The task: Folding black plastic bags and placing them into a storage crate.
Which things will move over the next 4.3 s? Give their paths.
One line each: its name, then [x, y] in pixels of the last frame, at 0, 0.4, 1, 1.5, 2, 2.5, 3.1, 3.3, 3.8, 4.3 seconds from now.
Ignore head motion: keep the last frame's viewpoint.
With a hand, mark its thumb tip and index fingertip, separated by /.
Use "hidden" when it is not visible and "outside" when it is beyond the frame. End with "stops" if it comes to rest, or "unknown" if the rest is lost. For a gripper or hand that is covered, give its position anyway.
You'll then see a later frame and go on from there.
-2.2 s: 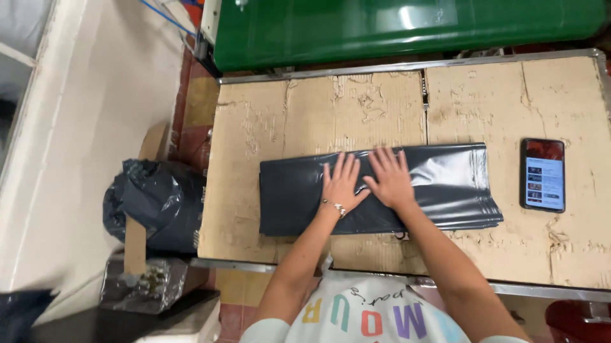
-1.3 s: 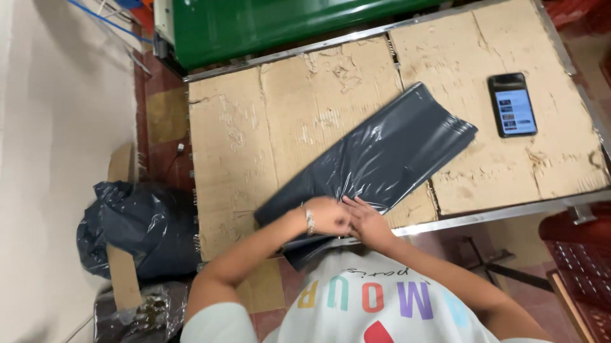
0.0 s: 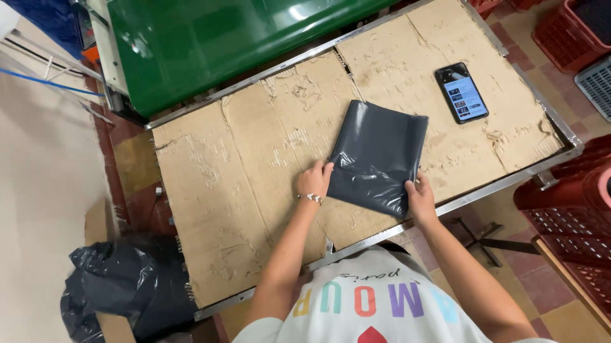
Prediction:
black plastic bag bundle: [377, 157] [377, 160] [390, 165] outside outside outside outside outside hidden hidden
left hand: [333, 165]/[322, 170] [329, 170]/[321, 173] [374, 148]/[373, 139] outside outside outside outside [572, 262]/[568, 253] [349, 221]/[348, 215] [278, 184]/[274, 181]
right hand: [407, 181]/[410, 172] [405, 209]/[416, 184] [406, 209]/[414, 185] outside outside outside outside outside [385, 148]/[392, 123] [366, 152]/[377, 125]

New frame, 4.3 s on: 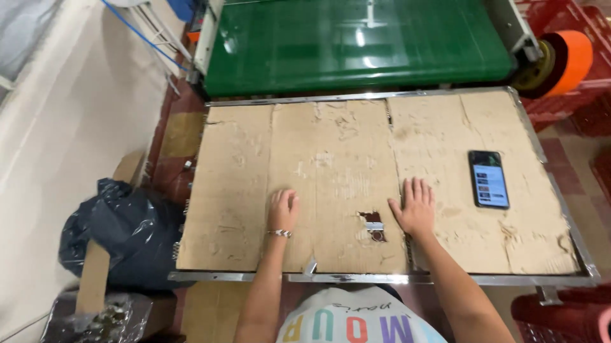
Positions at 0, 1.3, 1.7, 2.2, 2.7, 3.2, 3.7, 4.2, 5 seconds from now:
black plastic bag bundle: hidden [320, 17] [323, 49] [316, 76] [330, 152] [328, 163] [326, 158] [321, 125] [334, 193]
left hand: [297, 196]/[294, 192] [304, 102]/[316, 104] [314, 105]/[315, 112] [301, 133]/[318, 126] [248, 228]/[244, 234] [246, 221]/[241, 224] [236, 225]/[235, 224] [261, 236]/[252, 217] [172, 238]/[182, 243]
right hand: [387, 200]/[406, 181] [391, 205]/[404, 184] [393, 203]/[407, 181] [423, 143]/[391, 138] [420, 197]/[431, 186] [423, 209]/[424, 200] [403, 190]/[416, 163] [411, 124]/[413, 110] [531, 190]/[508, 196]

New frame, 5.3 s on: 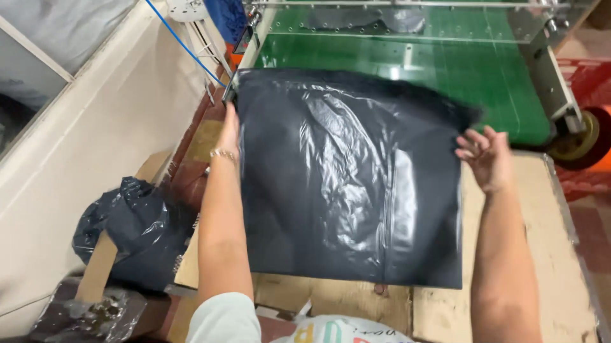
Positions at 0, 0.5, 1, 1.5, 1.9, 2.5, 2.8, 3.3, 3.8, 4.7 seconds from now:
black plastic bag bundle: [348, 176] [352, 182] [348, 196] [347, 200] [345, 200] [349, 203] [350, 198] [344, 201] [345, 200] [351, 219]
left hand: [229, 103]/[242, 110] [258, 245]/[242, 250] [250, 254]/[246, 253] [250, 269]/[243, 266] [244, 273]/[236, 270] [242, 276]/[232, 271] [338, 296]/[335, 268] [313, 203]/[300, 183] [345, 187]/[344, 168] [282, 178]/[275, 183]
right hand: [502, 133]/[485, 128] [448, 265]/[449, 270] [453, 273]/[456, 275] [429, 296]/[451, 295] [447, 295]/[448, 297] [459, 313]/[464, 310] [349, 311]/[348, 281] [382, 216]/[394, 194] [412, 139]/[436, 138] [424, 195]/[422, 192]

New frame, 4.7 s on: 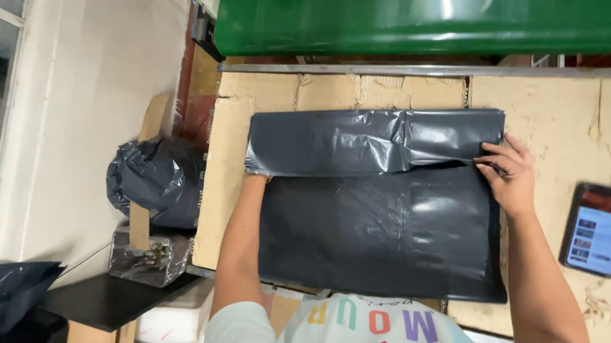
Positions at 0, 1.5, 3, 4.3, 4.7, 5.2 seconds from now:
black plastic bag bundle: [377, 205] [375, 198] [382, 235] [388, 258] [426, 237] [427, 244]
left hand: [289, 143]/[283, 144] [247, 138]/[244, 135] [328, 233]/[299, 206] [357, 228]/[356, 246] [361, 220]/[357, 217] [389, 209]/[379, 203]
right hand: [481, 164]/[479, 159] [496, 122]/[498, 113] [410, 231]/[435, 205] [360, 304]/[355, 293] [414, 287]/[416, 284] [427, 309]/[431, 301]

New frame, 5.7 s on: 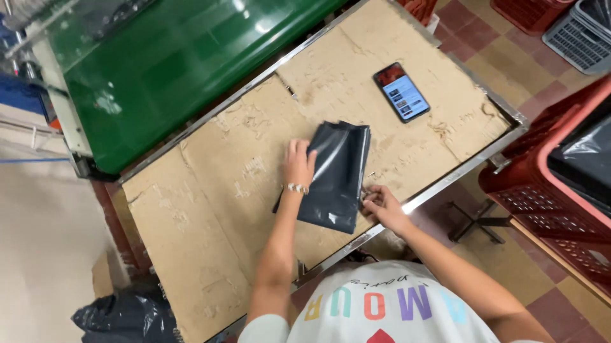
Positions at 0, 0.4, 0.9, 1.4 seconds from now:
black plastic bag bundle: [332, 176] [528, 193] outside outside
left hand: [315, 151]/[308, 144] [489, 216]/[478, 205] outside outside
right hand: [363, 202]/[370, 190] [528, 208]/[536, 146] outside outside

